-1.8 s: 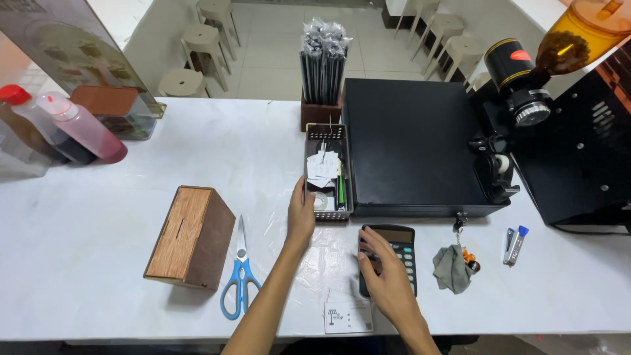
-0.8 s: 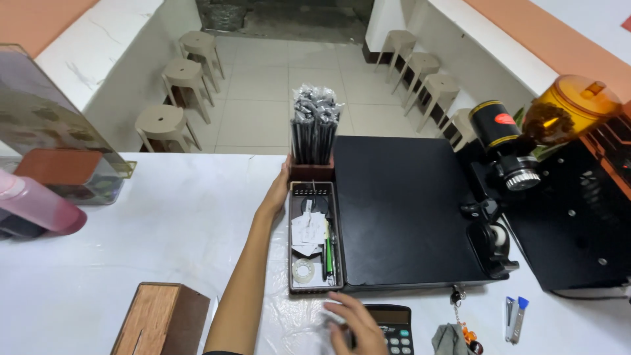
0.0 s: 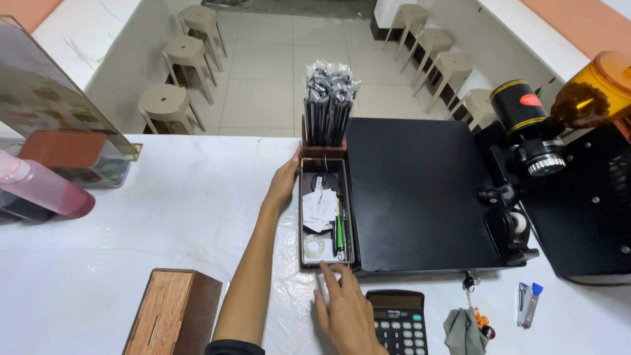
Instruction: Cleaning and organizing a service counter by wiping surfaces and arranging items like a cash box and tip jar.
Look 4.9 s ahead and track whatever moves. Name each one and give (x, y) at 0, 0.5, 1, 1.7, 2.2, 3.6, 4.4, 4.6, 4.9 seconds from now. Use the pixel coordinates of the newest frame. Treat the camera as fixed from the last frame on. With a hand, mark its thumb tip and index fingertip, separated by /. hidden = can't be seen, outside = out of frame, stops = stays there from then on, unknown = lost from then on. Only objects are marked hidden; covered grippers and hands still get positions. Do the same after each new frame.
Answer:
black calculator: (398, 327) (398, 327) (398, 327) (398, 327) (393, 345) (392, 229) stops
left hand: (296, 157)/(301, 147) (283, 145)/(293, 138) (291, 142)/(299, 139) (332, 334)/(331, 312) (366, 354)/(358, 324) (361, 238)/(356, 214) (359, 260)/(348, 235) (349, 343)/(347, 320) outside
right hand: (317, 292)/(324, 264) (325, 342)/(330, 304) (332, 348)/(334, 311) (427, 336)/(433, 310) (424, 335)/(420, 321) (425, 230)/(424, 220) (461, 233)/(455, 224) (506, 265)/(496, 254) (470, 295)/(461, 283)

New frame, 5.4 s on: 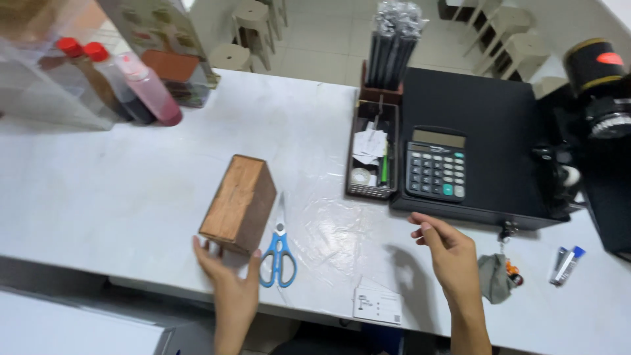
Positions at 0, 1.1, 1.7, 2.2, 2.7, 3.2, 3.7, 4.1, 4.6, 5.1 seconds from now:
wooden tip box: (239, 206) (245, 204) (378, 155) (483, 287) (404, 320) (520, 349) (485, 313) (472, 293) (495, 282) (523, 279)
slotted wooden box lid: (232, 197) (240, 193) (382, 125) (533, 248) (417, 282) (464, 278) (511, 274) (500, 250) (527, 246) (570, 243)
grey cleaning cloth: (494, 278) (494, 278) (494, 278) (494, 278) (494, 278) (499, 255) (520, 299) (542, 300) (483, 305) (405, 268)
left hand: (262, 254)/(195, 240) (275, 242)/(210, 226) (353, 187)/(319, 146) (496, 351)/(508, 307) (381, 283)/(383, 267) (494, 261)/(499, 260) (528, 319)/(548, 306) (531, 317)/(545, 304) (487, 325)/(503, 313) (405, 287)/(415, 282)
right hand: (423, 224)/(414, 213) (250, 164)/(261, 156) (422, 183)/(446, 131) (398, 274)/(392, 238) (495, 346)/(437, 315) outside/(558, 348) (553, 336)/(544, 309) (546, 315)/(513, 301) (563, 306)/(532, 278) (610, 313)/(567, 271)

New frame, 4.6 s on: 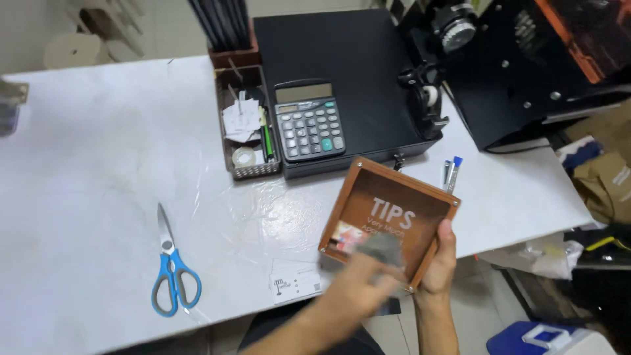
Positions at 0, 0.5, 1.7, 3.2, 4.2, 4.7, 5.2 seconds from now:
wooden tip box: (389, 223) (408, 212) (400, 204) (341, 251) (303, 253) (311, 263) (304, 275)
slotted wooden box lid: (408, 178) (438, 164) (434, 166) (377, 197) (402, 215) (326, 271) (308, 267)
grey cleaning cloth: (381, 250) (313, 238) (282, 255) (300, 304) (282, 309) (291, 313) (293, 312)
left hand: (385, 269)/(394, 254) (316, 257)/(323, 250) (264, 232)/(268, 226) (298, 283)/(308, 244) (265, 289)/(275, 257) (276, 294)/(285, 264) (275, 296)/(292, 257)
right hand: (445, 223)/(422, 204) (477, 217)/(444, 189) (468, 244)/(455, 197) (473, 219)/(442, 209) (398, 224)/(401, 179) (325, 302)/(324, 232) (314, 305)/(308, 254)

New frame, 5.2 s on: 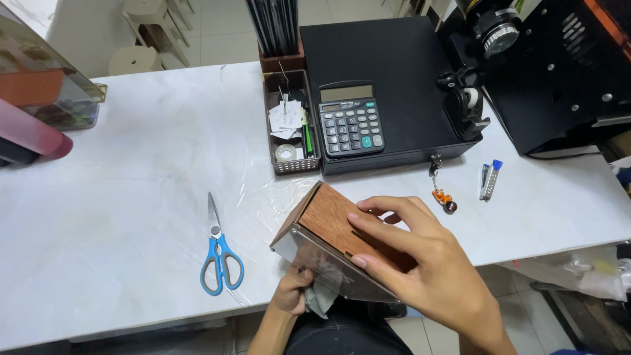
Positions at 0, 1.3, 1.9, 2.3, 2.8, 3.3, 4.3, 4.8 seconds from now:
wooden tip box: (340, 248) (343, 252) (384, 267) (371, 261) (286, 276) outside outside outside
slotted wooden box lid: (350, 229) (346, 229) (409, 262) (387, 257) (292, 262) outside outside (170, 354)
grey cleaning cloth: (321, 295) (321, 299) (327, 303) (319, 313) hidden hidden hidden hidden
left hand: (309, 272)/(324, 240) (321, 270)/(346, 248) (334, 265)/(361, 259) (327, 251)/(358, 252) (255, 281)/(280, 267) outside outside outside
right hand: (355, 261)/(351, 216) (357, 272)/(336, 216) (472, 212)/(424, 180) (420, 227)/(353, 187) (269, 263)/(217, 235) outside outside outside/(123, 305)

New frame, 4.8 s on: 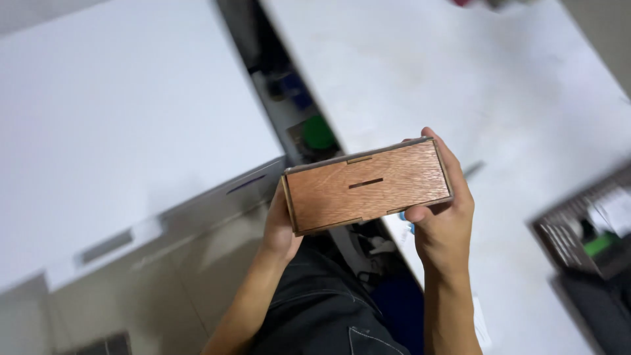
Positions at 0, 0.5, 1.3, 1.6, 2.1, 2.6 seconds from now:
wooden tip box: (367, 187) (621, 346) outside outside outside outside
slotted wooden box lid: (366, 185) outside outside outside outside outside
grey cleaning cloth: hidden (518, 279) outside outside hidden hidden
left hand: (287, 185)/(306, 173) (537, 319)/(539, 258) outside outside outside outside
right hand: (405, 220)/(423, 137) outside outside outside outside outside

